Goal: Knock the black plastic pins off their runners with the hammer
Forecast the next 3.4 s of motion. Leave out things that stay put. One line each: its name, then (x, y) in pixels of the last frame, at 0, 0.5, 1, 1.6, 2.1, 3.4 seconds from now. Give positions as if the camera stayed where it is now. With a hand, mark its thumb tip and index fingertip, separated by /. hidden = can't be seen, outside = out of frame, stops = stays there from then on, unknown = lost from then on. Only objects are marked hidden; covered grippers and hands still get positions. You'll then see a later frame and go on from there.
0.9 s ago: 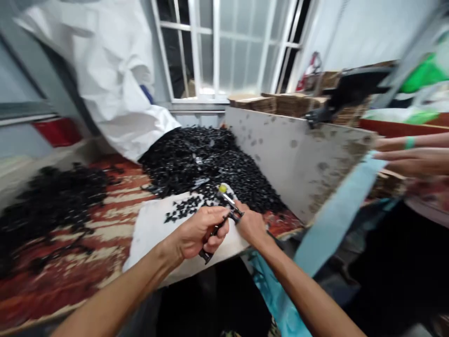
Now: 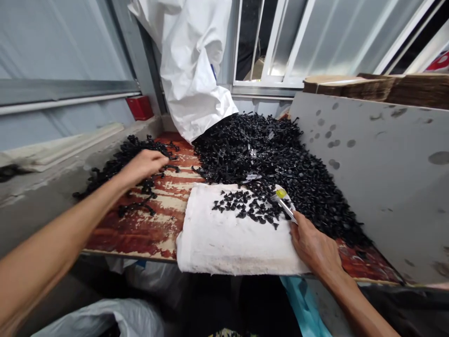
small hammer with yellow face: (285, 206) (285, 207) (286, 207) (284, 206) (278, 205) (263, 219)
black plastic runner: hidden hidden (212, 165) (215, 205) (257, 256) (225, 234)
left hand: (171, 162)/(168, 167) (207, 171)/(207, 171) (212, 157)/(209, 156) (208, 203)/(205, 204) (238, 272)/(240, 272) (236, 223)/(223, 231)
right hand: (295, 225)/(292, 214) (295, 223)/(290, 215) (295, 225)/(290, 214) (292, 223)/(288, 216) (266, 225)/(270, 235) (283, 241)/(269, 226)

